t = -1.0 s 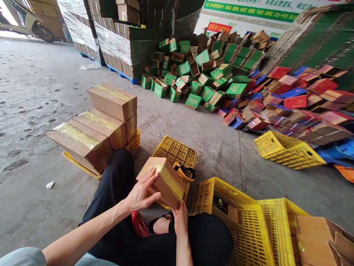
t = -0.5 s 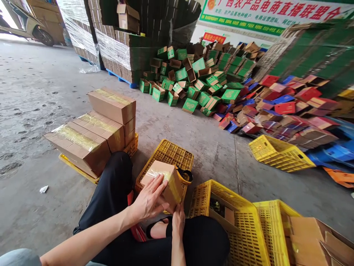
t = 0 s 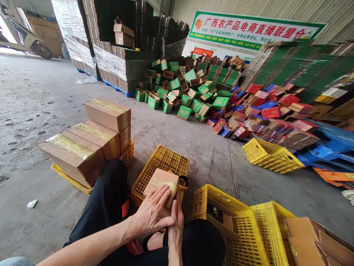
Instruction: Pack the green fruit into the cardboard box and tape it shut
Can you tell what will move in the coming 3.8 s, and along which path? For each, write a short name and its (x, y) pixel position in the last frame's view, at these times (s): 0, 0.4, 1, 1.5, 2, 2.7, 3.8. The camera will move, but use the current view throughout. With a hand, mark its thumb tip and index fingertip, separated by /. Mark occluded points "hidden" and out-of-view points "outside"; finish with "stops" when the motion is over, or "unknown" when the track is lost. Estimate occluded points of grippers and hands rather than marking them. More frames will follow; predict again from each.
small taped cardboard box: (161, 192) (170, 192) (174, 201) (176, 200) stops
left hand: (173, 223)/(172, 190) (178, 226)/(180, 194) (170, 204)/(168, 180) (176, 210)/(174, 184) (175, 205)/(178, 187) (175, 207)/(176, 184) (164, 194)/(166, 183)
right hand: (174, 200)/(175, 191) (179, 202)/(180, 190) (183, 204)/(187, 196) (183, 205)/(189, 196) (177, 203)/(180, 191) (166, 206)/(174, 190) (164, 204)/(166, 188)

